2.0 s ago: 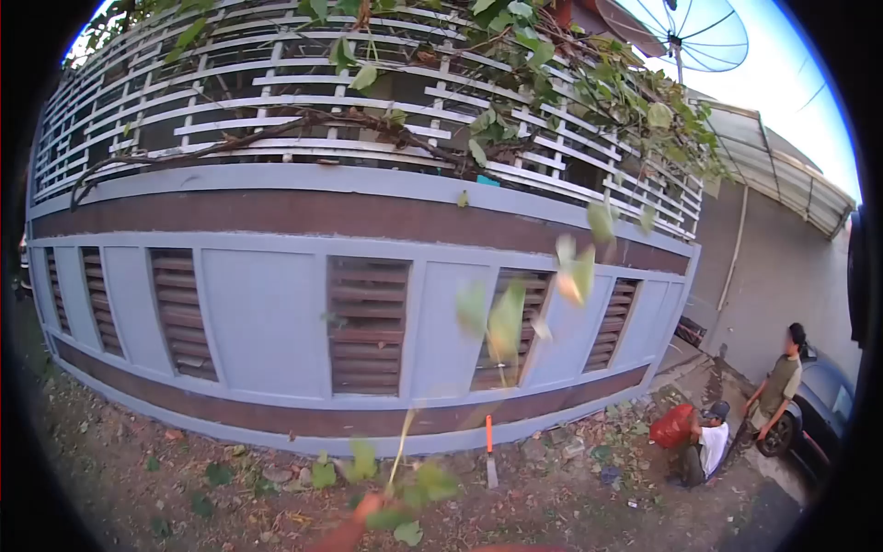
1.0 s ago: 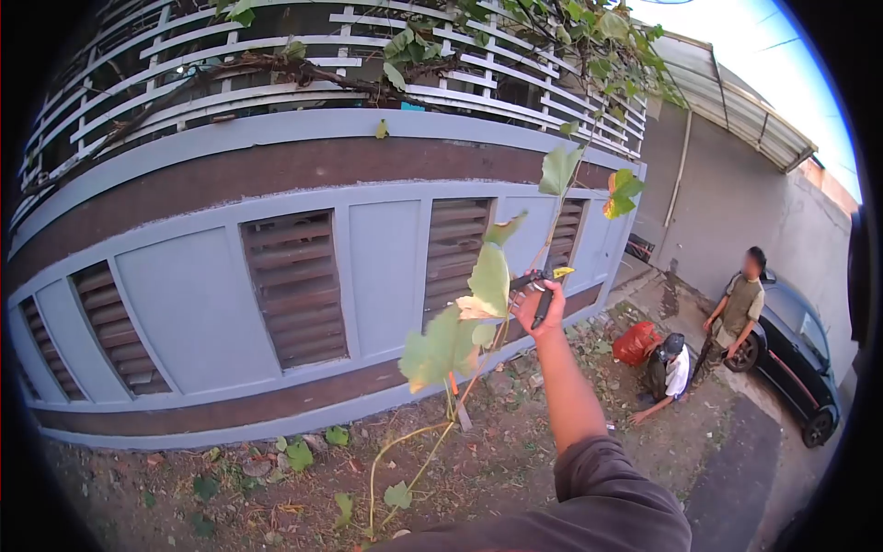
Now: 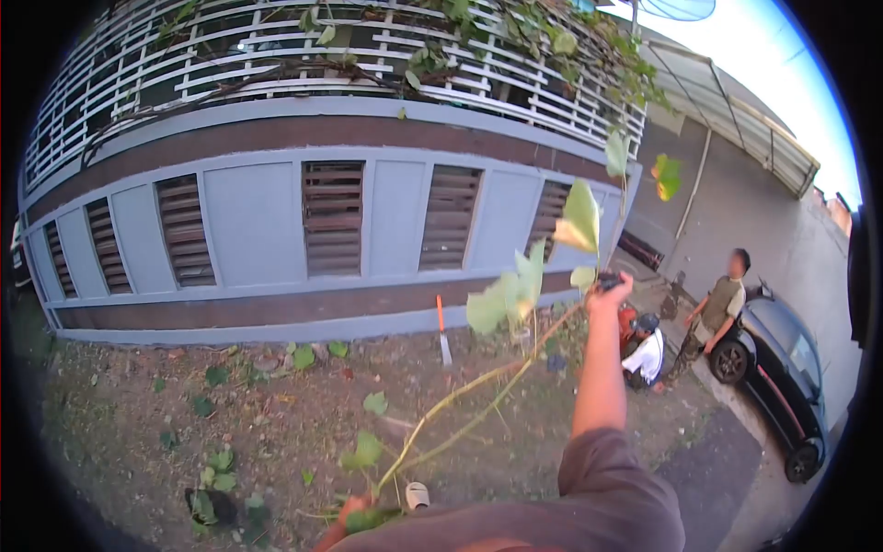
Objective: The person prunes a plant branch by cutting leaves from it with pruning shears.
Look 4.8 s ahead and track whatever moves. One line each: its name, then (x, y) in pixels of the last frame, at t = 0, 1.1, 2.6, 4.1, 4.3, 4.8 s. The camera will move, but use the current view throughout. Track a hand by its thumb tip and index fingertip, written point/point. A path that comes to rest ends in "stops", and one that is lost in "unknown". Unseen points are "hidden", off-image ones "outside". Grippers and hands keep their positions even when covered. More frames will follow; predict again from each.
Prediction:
black pruning shears: (608, 282) (733, 496) (677, 456) (552, 421) (548, 411) (599, 239)
long leafy vine branch: (568, 315) (688, 512) (646, 464) (585, 284) (577, 262) (564, 243)
left hand: (378, 511)/(375, 500) outside outside (609, 223)/(606, 233) (593, 214)/(592, 226) (570, 235)/(566, 248)
right hand: (622, 269)/(611, 267) (748, 480)/(741, 478) (678, 449)/(672, 452) (550, 423)/(542, 426) (555, 411)/(548, 415) (609, 247)/(596, 240)

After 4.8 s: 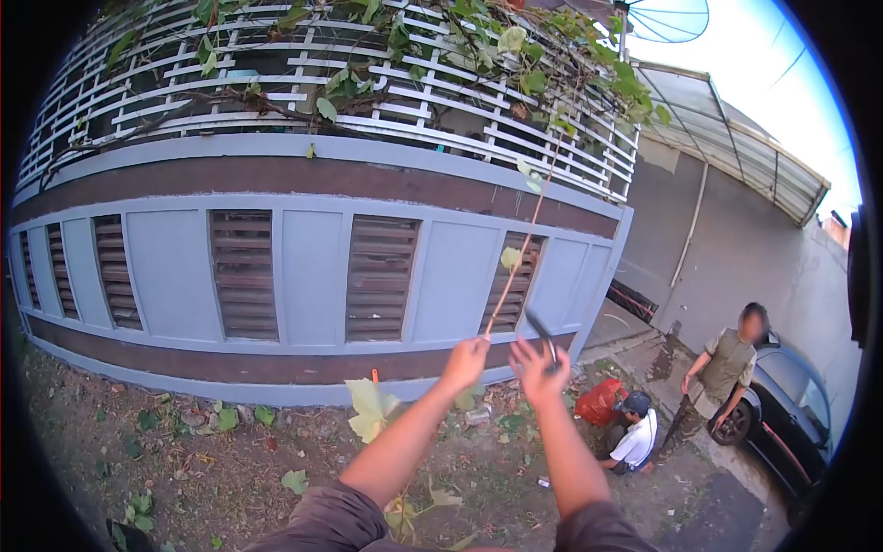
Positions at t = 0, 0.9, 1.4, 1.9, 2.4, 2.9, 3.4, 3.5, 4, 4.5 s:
black pruning shears: (544, 339) (653, 376) hidden hidden hidden hidden hidden hidden outside hidden
long leafy vine branch: (476, 348) (584, 468) hidden hidden hidden hidden hidden hidden hidden hidden
left hand: (486, 335)/(482, 354) (586, 471)/(569, 480) unknown
right hand: (561, 353)/(540, 340) (660, 390)/(643, 404) unknown

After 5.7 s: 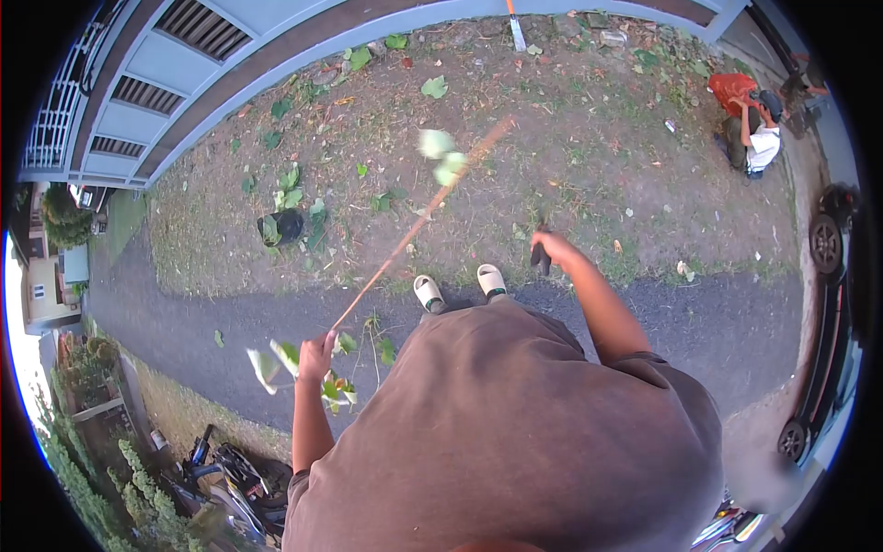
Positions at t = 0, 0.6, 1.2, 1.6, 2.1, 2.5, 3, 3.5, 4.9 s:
black pruning shears: (539, 248) (562, 209) (502, 248) (527, 188) (360, 246) (339, 212) (245, 308) (180, 284) (210, 286)
long leafy vine branch: (379, 272) (420, 282) (405, 283) (367, 304) (335, 302) (242, 330) (149, 361) (144, 269) (210, 303)
left hand: (334, 333)/(330, 344) (372, 320)/(362, 330) (389, 297)/(381, 311) (363, 318)/(367, 318) (334, 310)/(340, 305) (237, 330)/(247, 328) (112, 352)/(122, 348) (137, 265)/(145, 266) (210, 315)/(211, 311)
right hand: (531, 239)/(531, 244) (551, 212)/(555, 216) (495, 252)/(494, 250) (515, 179)/(516, 186) (360, 264)/(367, 245) (325, 207)/(331, 207) (244, 315)/(250, 311) (180, 291)/(180, 282) (208, 289)/(213, 290)

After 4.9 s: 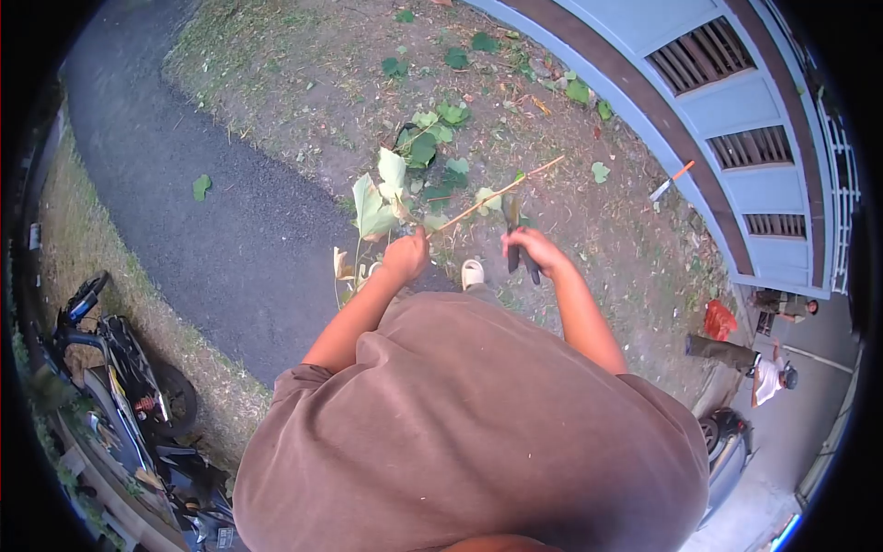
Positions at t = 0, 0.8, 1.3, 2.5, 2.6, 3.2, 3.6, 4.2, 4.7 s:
black pruning shears: (517, 241) (625, 294) (646, 266) (624, 292) (632, 292) (621, 293) (647, 277) (623, 290) (636, 303)
long leafy vine branch: (439, 230) (539, 235) (605, 260) (592, 261) (590, 266) (588, 252) (570, 257) (583, 278) (577, 267)
left hand: (425, 246)/(419, 236) (557, 229)/(546, 241) (613, 269)/(603, 266) (568, 266)/(568, 262) (565, 271)/(565, 266) (566, 266)/(563, 260) (555, 268)/(550, 263) (582, 279)/(576, 274) (588, 267)/(578, 262)
right hand: (506, 239)/(503, 243) (619, 284)/(620, 286) (646, 277)/(650, 267) (622, 285)/(617, 286) (630, 283)/(625, 284) (619, 284)/(616, 283) (645, 271)/(640, 278) (619, 287)/(617, 285) (635, 295)/(633, 293)

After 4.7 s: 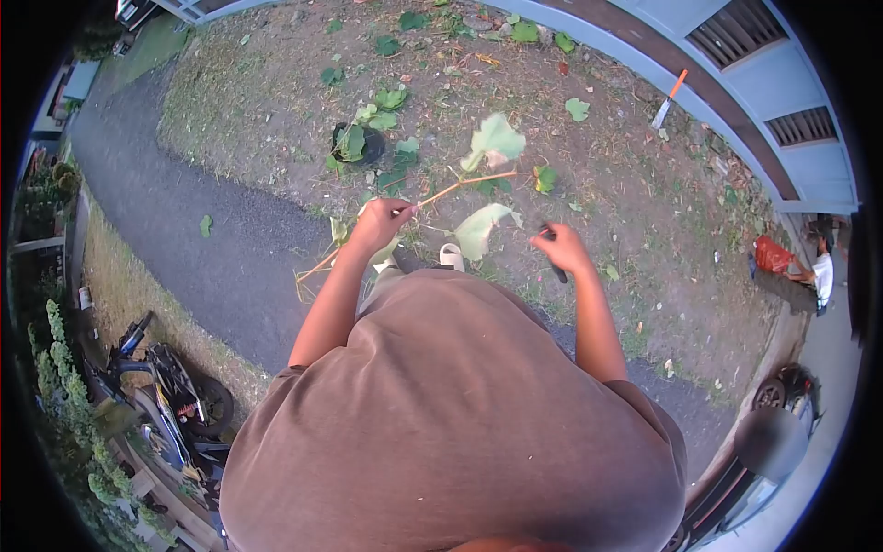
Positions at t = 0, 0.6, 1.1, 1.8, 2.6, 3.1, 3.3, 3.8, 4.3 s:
black pruning shears: (549, 243) (568, 215) (509, 279) (536, 199) (478, 209) (470, 196) (498, 203) (469, 199) (480, 250)
long leafy vine branch: (403, 214) (398, 192) (403, 75) (322, 250) (285, 279) (287, 260) (289, 241) (306, 224) (302, 213)
left hand: (415, 209)/(411, 207) (413, 181)/(415, 183) (233, 82)/(254, 76) (186, 252)/(203, 253) (104, 347)/(133, 340) (101, 330)/(131, 327) (123, 309)/(144, 302) (134, 291)/(162, 286) (153, 300)/(173, 289)
right hand: (539, 231)/(543, 230) (564, 202)/(561, 205) (483, 241)/(479, 241) (523, 196)/(528, 197) (457, 212)/(470, 208) (455, 190)/(464, 197) (485, 198)/(486, 205) (451, 204)/(462, 206) (464, 248)/(470, 241)

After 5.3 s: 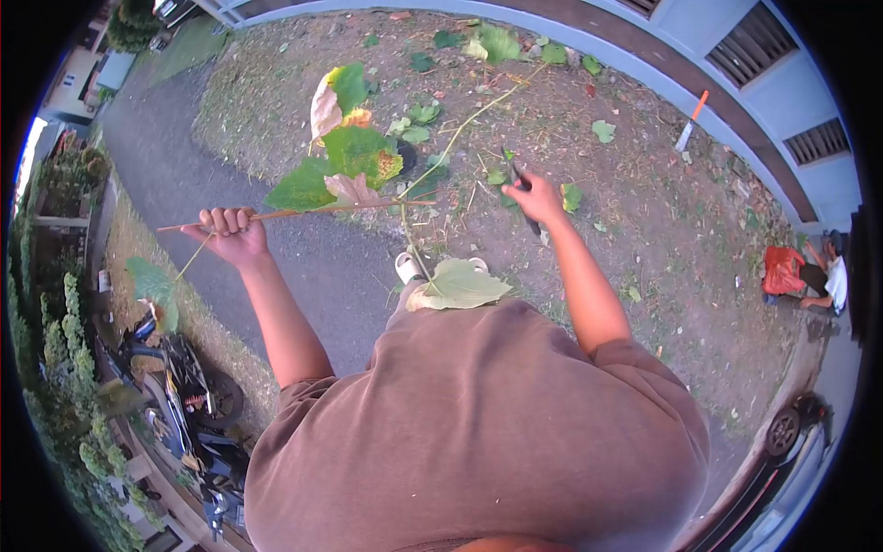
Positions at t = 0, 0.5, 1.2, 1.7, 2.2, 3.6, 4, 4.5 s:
black pruning shears: (523, 190) (513, 186) (517, 215) (505, 285) (436, 213) (379, 265) (391, 265) (357, 273)
long leafy vine branch: (345, 208) (324, 218) (302, 248) (291, 196) (349, 225) (330, 250) (334, 246) (348, 224)
left hand: (184, 231)/(211, 230) (167, 228)/(198, 232) (192, 253)/(215, 252) (218, 267)/(231, 257) (263, 244)/(270, 246) (269, 269)/(273, 271) (273, 264)/(277, 266) (281, 255)/(287, 255)
right hand: (505, 191)/(517, 184) (499, 184)/(505, 189) (511, 198)/(512, 205) (498, 277)/(498, 280) (430, 225)/(425, 214) (369, 257)/(374, 266) (382, 262)/(384, 262) (367, 271)/(341, 266)

